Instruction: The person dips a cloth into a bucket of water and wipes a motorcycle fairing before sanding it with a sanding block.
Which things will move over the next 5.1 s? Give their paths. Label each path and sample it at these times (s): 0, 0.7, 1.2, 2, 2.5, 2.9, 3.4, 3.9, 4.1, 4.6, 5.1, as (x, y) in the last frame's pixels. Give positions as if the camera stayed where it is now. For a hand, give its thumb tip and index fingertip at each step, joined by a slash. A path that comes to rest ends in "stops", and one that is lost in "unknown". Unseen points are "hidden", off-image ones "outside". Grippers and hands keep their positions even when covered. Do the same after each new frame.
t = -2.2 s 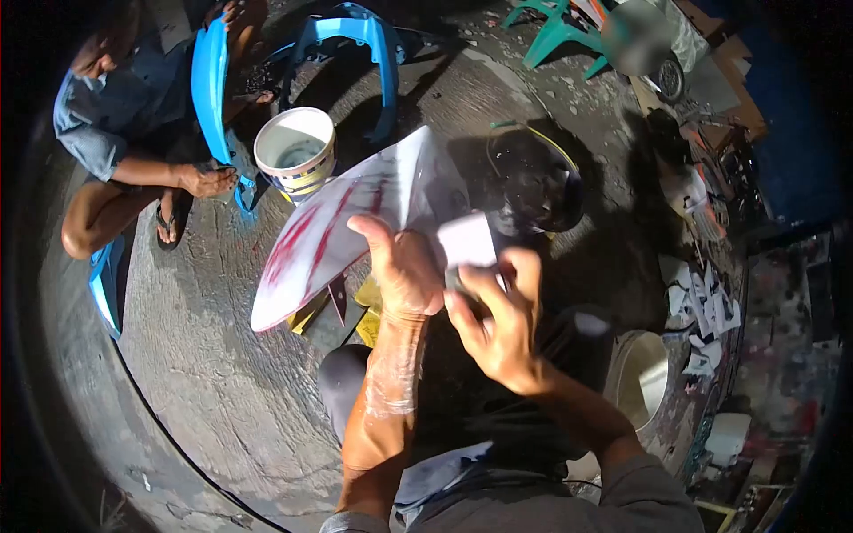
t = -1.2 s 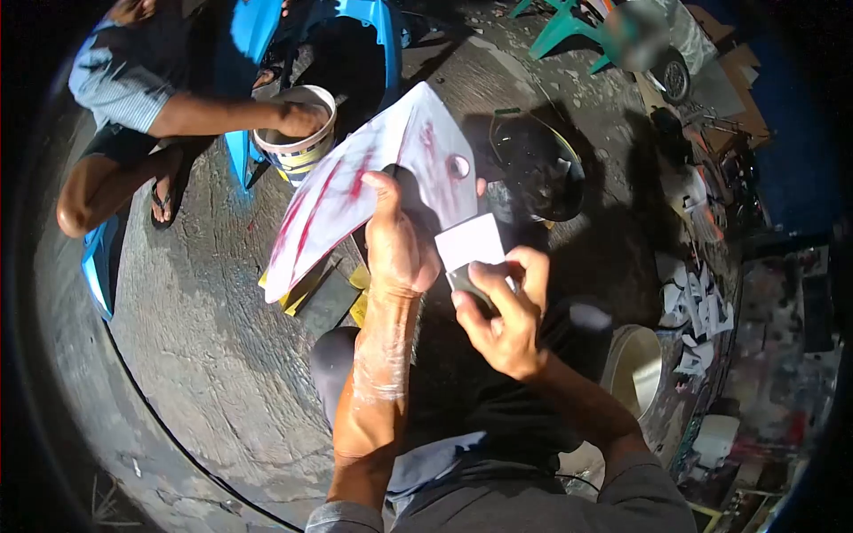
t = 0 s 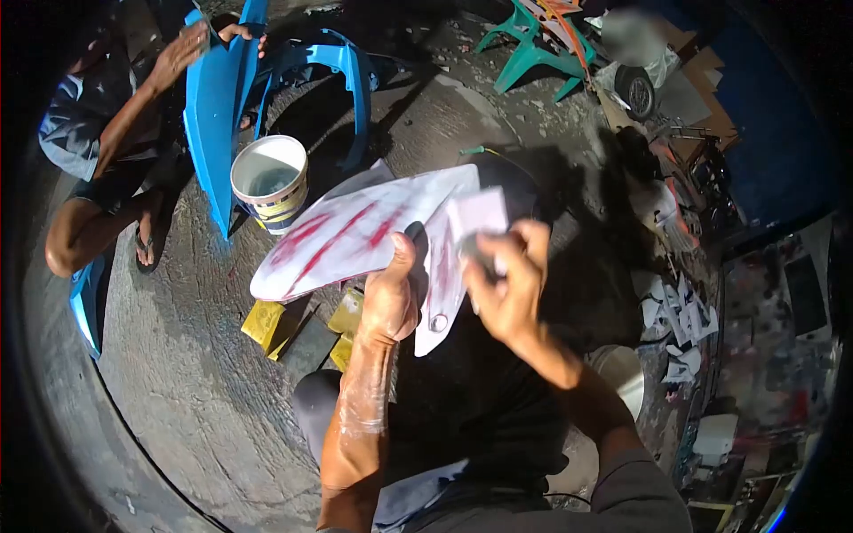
white and red motorcycle fairing: (380, 237) (388, 245) (383, 249) (380, 239) (374, 241) (373, 236) (353, 249) (355, 245) (367, 241) (341, 259) (357, 254)
sanding block with sandpaper: (482, 243) (507, 200) (489, 213) (485, 267) (464, 292) (478, 269) (453, 320) (452, 316) (452, 279) (456, 306) (456, 272)
left hand: (397, 230)/(428, 221) (415, 235)/(438, 226) (413, 235)/(437, 227) (382, 223)/(425, 215) (370, 227)/(411, 215) (363, 228)/(411, 214) (343, 237)/(393, 218) (349, 235)/(410, 214) (368, 233)/(428, 213) (346, 240)/(418, 204) (365, 236)/(440, 216)
right hand: (479, 247)/(490, 226) (492, 223)/(506, 207) (475, 241)/(486, 224) (481, 272)/(495, 256) (467, 296)/(477, 278) (471, 298)/(478, 281) (439, 342)/(450, 320) (437, 339)/(447, 310) (442, 314)/(453, 286) (444, 322)/(454, 298) (443, 307)/(454, 283)

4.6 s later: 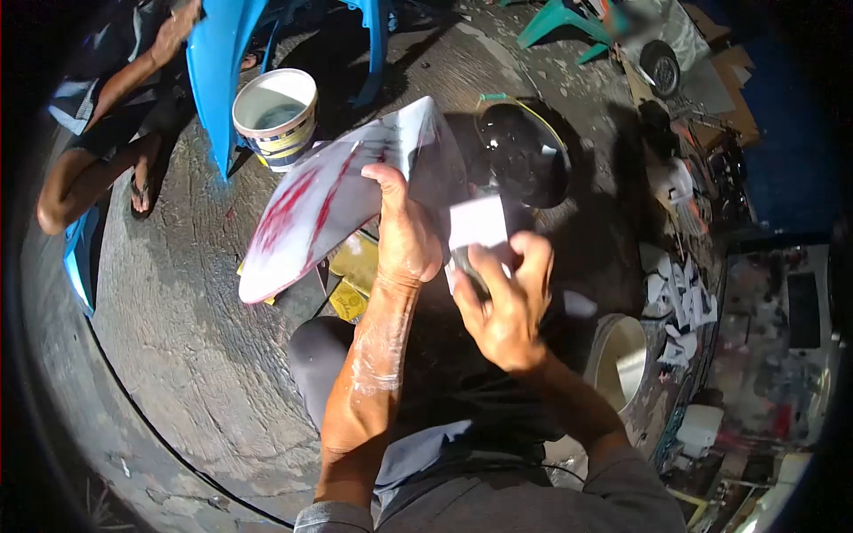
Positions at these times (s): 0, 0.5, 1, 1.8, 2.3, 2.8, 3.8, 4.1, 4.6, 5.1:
white and red motorcycle fairing: (355, 187) (374, 182) (377, 169) (419, 178) (423, 182) (420, 190) (394, 223) (401, 223) (398, 223) (396, 210)
sanding block with sandpaper: (481, 249) (484, 211) (486, 264) (545, 155) (546, 177) (547, 180) (516, 186) (526, 177) (534, 174) (519, 218)
left hand: (364, 162)/(446, 133) (386, 160)/(471, 148) (377, 158)/(441, 135) (428, 163)/(473, 159) (444, 169)/(464, 161) (466, 186)/(476, 174) (499, 238)/(489, 171) (510, 241)/(508, 163) (487, 245)/(495, 175) (483, 241)/(493, 179)
right hand: (466, 266)/(481, 240) (466, 249)/(481, 223) (481, 267)/(495, 249) (530, 174)/(546, 163) (530, 192)/(547, 178) (538, 193)/(556, 179) (504, 175)/(522, 168) (509, 168)/(528, 161) (512, 173)/(526, 165) (509, 206)/(528, 191)

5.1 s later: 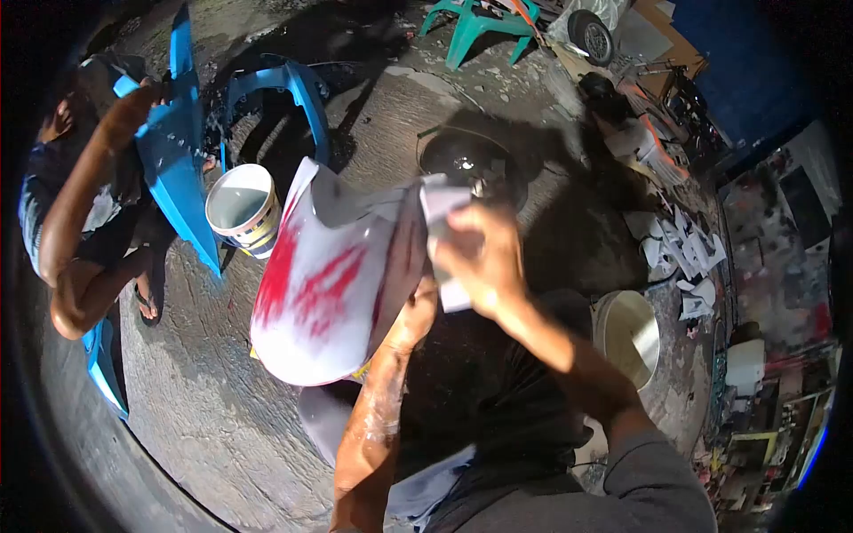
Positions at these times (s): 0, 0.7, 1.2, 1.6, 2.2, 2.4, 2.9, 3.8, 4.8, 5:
white and red motorcycle fairing: (346, 273) (351, 266) (339, 264) (347, 268) (345, 268) (344, 262) (337, 262) (356, 256) (384, 234) (378, 235)
sanding block with sandpaper: (450, 247) (459, 196) (454, 233) (459, 202) (463, 204) (464, 210) (451, 241) (474, 199) (506, 186) (501, 189)
left hand: (429, 276)/(419, 220) (436, 268)/(431, 220) (426, 276)/(417, 221) (422, 275)/(415, 232) (421, 274)/(418, 235) (428, 276)/(423, 241) (421, 266)/(413, 231) (430, 268)/(415, 242) (435, 258)/(412, 221) (435, 253)/(415, 225)
right hand: (438, 239)/(452, 220) (438, 199)/(453, 186) (442, 221)/(454, 211) (439, 197)/(453, 184) (445, 208)/(460, 202) (450, 220)/(462, 209) (445, 219)/(459, 209) (460, 197)/(471, 182) (506, 171)/(507, 160) (498, 177)/(501, 164)

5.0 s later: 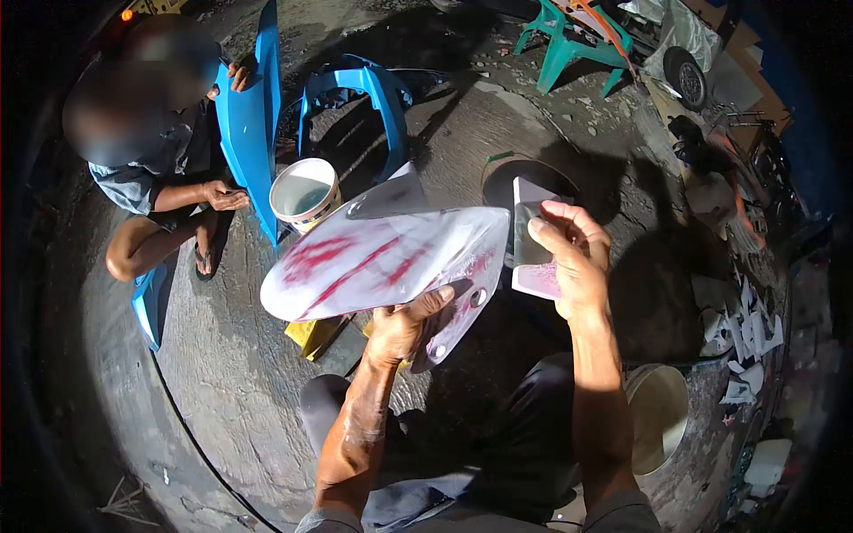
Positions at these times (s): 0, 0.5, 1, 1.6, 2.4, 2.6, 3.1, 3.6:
white and red motorcycle fairing: (397, 261) (389, 260) (369, 254) (388, 243) (432, 240) (431, 241) (402, 251) (418, 252)
sanding block with sandpaper: (536, 237) (521, 241) (513, 249) (552, 237) (601, 272) (594, 275) (575, 280) (574, 267)
left hand: (448, 291)/(438, 258) (437, 285)/(427, 250) (417, 280)/(410, 244) (406, 286)/(390, 243) (397, 333)/(382, 262) (446, 328)/(427, 270) (488, 308)/(474, 281) (504, 300)/(509, 273)
right hand: (533, 224)/(542, 208) (520, 230)/(535, 209) (516, 233)/(510, 214) (573, 222)/(553, 206) (613, 264)/(602, 235) (613, 267)/(597, 240) (597, 272)/(569, 249) (590, 259)/(557, 229)

